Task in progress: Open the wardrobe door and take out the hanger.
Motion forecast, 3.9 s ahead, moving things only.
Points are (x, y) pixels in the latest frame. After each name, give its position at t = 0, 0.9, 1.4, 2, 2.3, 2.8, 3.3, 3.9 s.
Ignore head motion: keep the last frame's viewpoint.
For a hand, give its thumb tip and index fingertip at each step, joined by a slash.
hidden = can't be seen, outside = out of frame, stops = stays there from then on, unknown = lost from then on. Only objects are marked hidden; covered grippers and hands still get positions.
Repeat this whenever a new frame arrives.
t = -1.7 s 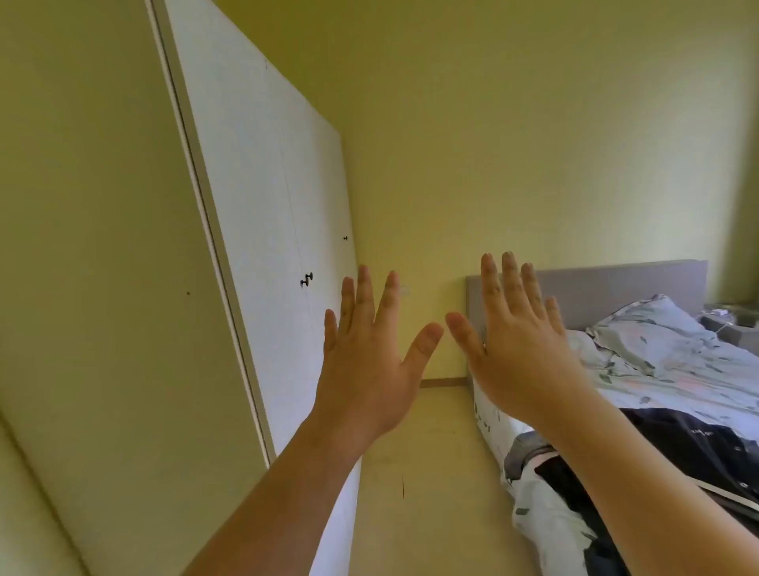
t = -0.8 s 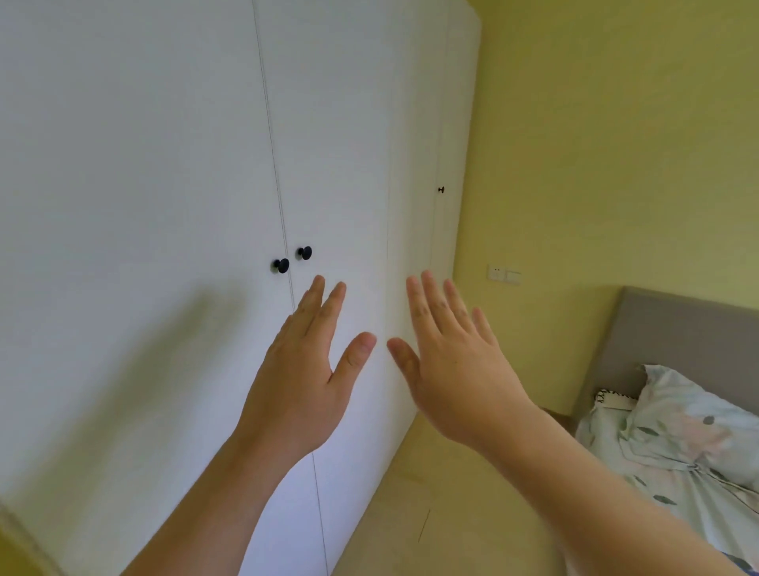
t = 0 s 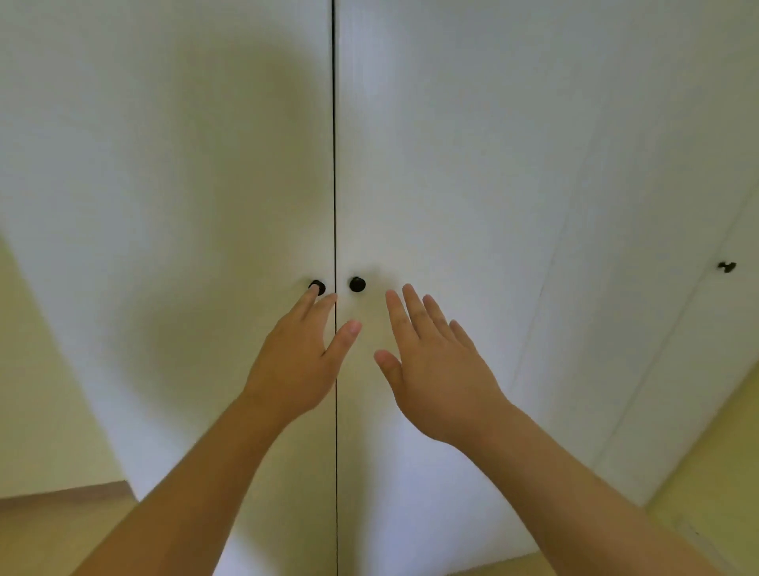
white wardrobe door with black knob: (202, 273) (198, 294) (179, 307) (97, 336) outside outside (55, 468) (55, 468)
white wardrobe door with black knob: (451, 261) (451, 261) (451, 261) (451, 261) (451, 261) (451, 261) (451, 261) (439, 278)
left hand: (354, 321)/(333, 289) (307, 303)/(322, 308) (246, 357)/(267, 344) (16, 461)/(79, 432) outside unknown
right hand: (382, 347)/(394, 290) (343, 319)/(345, 290) (310, 339)/(280, 340) (159, 468)/(134, 478) outside outside (164, 391)/(115, 382) (399, 303)/(393, 297)

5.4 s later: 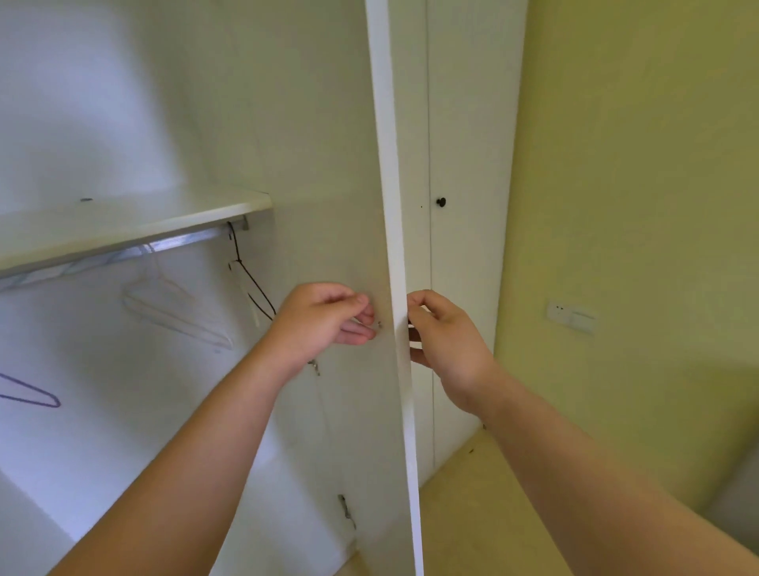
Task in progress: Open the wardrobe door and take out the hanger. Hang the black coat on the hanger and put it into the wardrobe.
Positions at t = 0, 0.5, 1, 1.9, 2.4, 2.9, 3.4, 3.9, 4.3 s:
white wardrobe door with black knob: (346, 261) (347, 269) (278, 378) stops
purple hanger: (24, 392) (24, 392) (24, 392) outside outside (85, 435) outside outside hidden
left hand: (361, 301)/(368, 314) (382, 308)/(391, 310) (169, 346)/(186, 355) outside (4, 347)/(15, 344) (119, 402)/(129, 411) (337, 526)/(334, 532) outside unknown
right hand: (407, 304)/(394, 318) (424, 309)/(428, 312) (176, 342)/(180, 357) (49, 361)/(55, 370) (52, 367)/(65, 374) (115, 424)/(126, 439) outside outside unknown

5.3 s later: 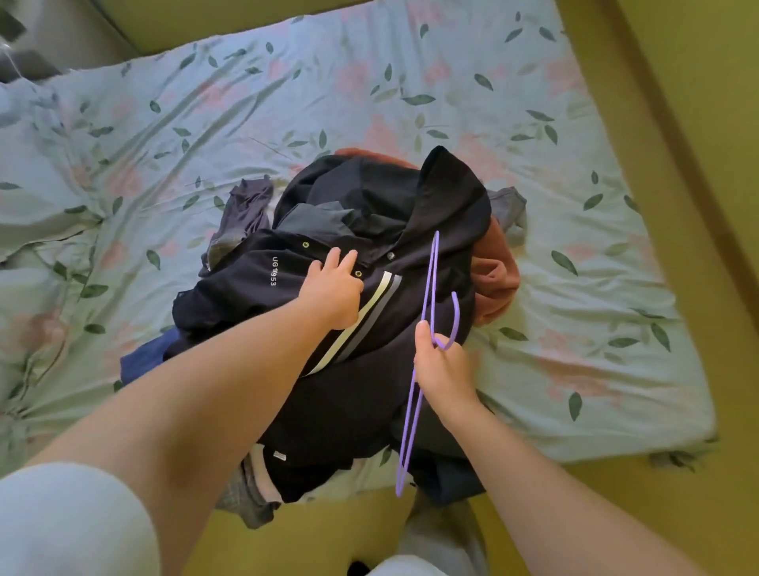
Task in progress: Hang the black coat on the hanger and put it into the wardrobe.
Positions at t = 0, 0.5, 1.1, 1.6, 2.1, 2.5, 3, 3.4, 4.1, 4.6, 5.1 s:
purple hanger: (423, 350) (420, 336) (181, 364) outside hidden hidden outside outside hidden hidden outside
black coat with white stripes: (344, 297) (350, 301) (285, 330) outside outside outside outside outside outside outside outside
left hand: (347, 304)/(359, 283) (352, 290)/(350, 280) outside unknown
right hand: (424, 322)/(417, 360) (419, 309)/(404, 344) (64, 333)/(133, 340) unknown

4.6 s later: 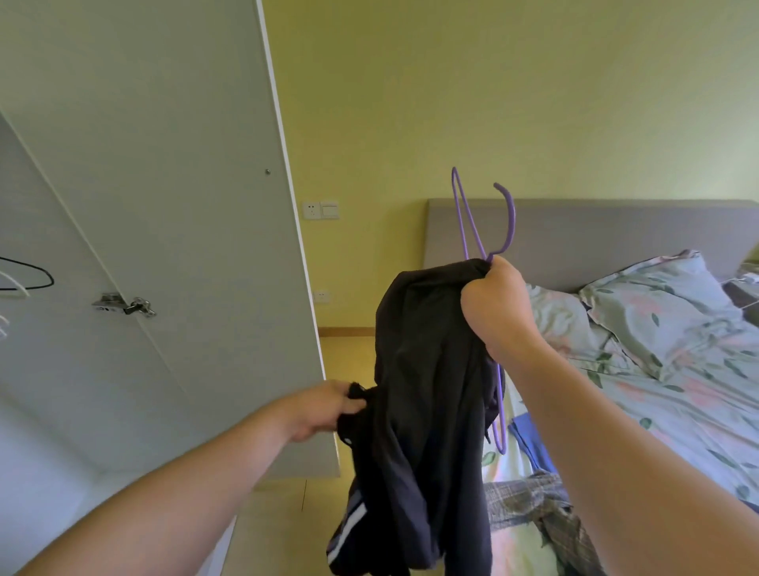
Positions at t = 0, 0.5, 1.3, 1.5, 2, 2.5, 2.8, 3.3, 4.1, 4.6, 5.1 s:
purple hanger: (484, 285) (495, 323) (359, 372) (331, 387) (298, 383) (279, 381) (289, 379) (291, 367) (231, 298) (220, 296) (189, 288)
black coat with white stripes: (427, 416) (359, 395) (282, 424) (248, 425) (226, 416) (249, 431) (262, 429) (262, 421) (231, 390) (217, 390) (198, 395)
left hand: (366, 404)/(373, 404) (308, 258)/(296, 249) (244, 298)/(219, 308) (204, 300)/(188, 315) (201, 315)/(206, 322) (251, 328)/(248, 332) (271, 357)/(257, 334) (293, 331)/(247, 345) (221, 246)/(207, 270) (206, 240)/(193, 263) (160, 227)/(153, 245)
right hand: (481, 289)/(477, 255) (485, 327)/(479, 302) (351, 324)/(374, 374) (324, 363)/(354, 387) (292, 345)/(297, 326) (270, 339)/(283, 353) (284, 355)/(292, 351) (309, 356)/(303, 339) (289, 412)/(293, 432) (309, 417)/(311, 392) (299, 395)/(294, 399)

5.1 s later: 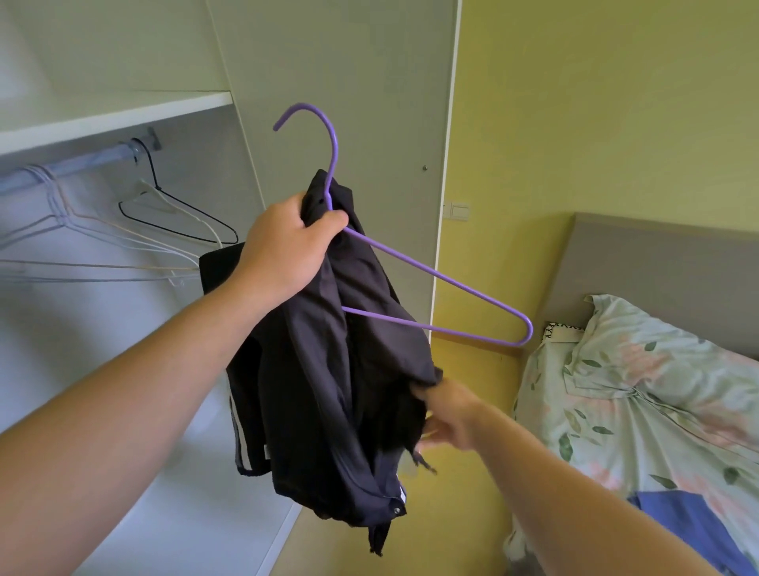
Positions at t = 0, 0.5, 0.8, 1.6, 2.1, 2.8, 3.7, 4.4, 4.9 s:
purple hanger: (350, 267) (354, 261) (325, 264) (343, 328) (350, 307) (321, 275) (186, 289) (45, 271) (30, 234)
black coat with white stripes: (332, 362) (331, 366) (332, 380) (366, 413) (366, 400) (349, 392) (228, 376) (122, 354) (84, 333)
left hand: (341, 210)/(330, 224) (342, 198)/(335, 216) (309, 208)/(305, 225) (333, 286)/(316, 305) (344, 272)/(333, 294) (288, 335)/(274, 340) (157, 284)/(147, 295) (15, 263)/(13, 267) (6, 235)/outside
right hand: (411, 389)/(405, 391) (368, 455)/(387, 416) (415, 410)/(425, 429) (387, 271)/(396, 286) (405, 311)/(413, 302) (371, 286)/(370, 298) (246, 303)/(251, 306) (121, 275)/(114, 274) (91, 246)/(83, 242)

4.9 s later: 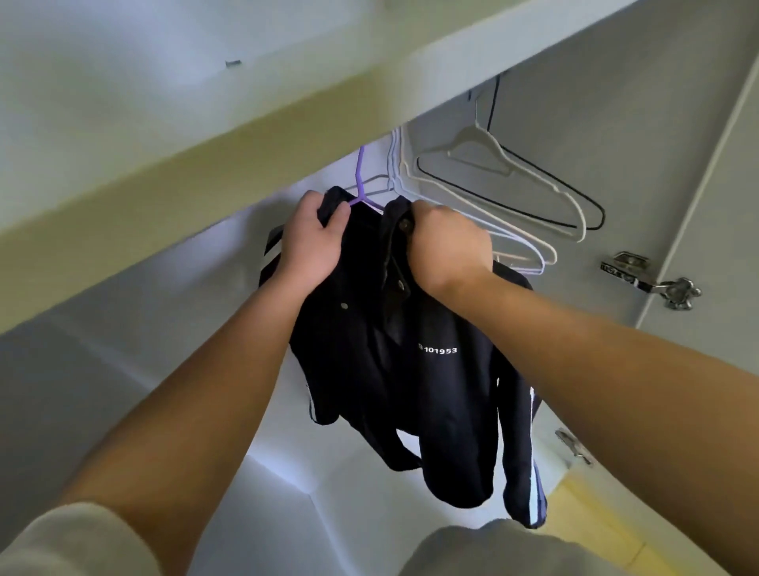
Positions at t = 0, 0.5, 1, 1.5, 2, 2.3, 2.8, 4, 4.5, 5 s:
purple hanger: (362, 204) (419, 170) (403, 182) (395, 195) (398, 199) (398, 199) (398, 199) hidden hidden hidden
black coat with white stripes: (403, 344) (446, 300) (459, 294) (418, 309) (406, 308) (427, 295) (421, 289) (453, 320) (442, 336) (428, 333)
left hand: (342, 205)/(331, 220) (407, 177)/(405, 184) (390, 194)/(379, 209) (400, 247)/(378, 223) (413, 288)/(390, 273) (422, 331)/(413, 316) (452, 363)/(455, 357) (488, 368)/(496, 359) (482, 385)/(478, 385) (476, 412)/(472, 411)
right hand: (429, 229)/(420, 222) (473, 196)/(464, 188) (462, 195)/(455, 195) (471, 239)/(471, 214) (459, 318)/(455, 284) (480, 358)/(468, 323) (477, 404)/(464, 378) (483, 385)/(505, 367) (490, 400)/(489, 407) (484, 427)/(481, 433)

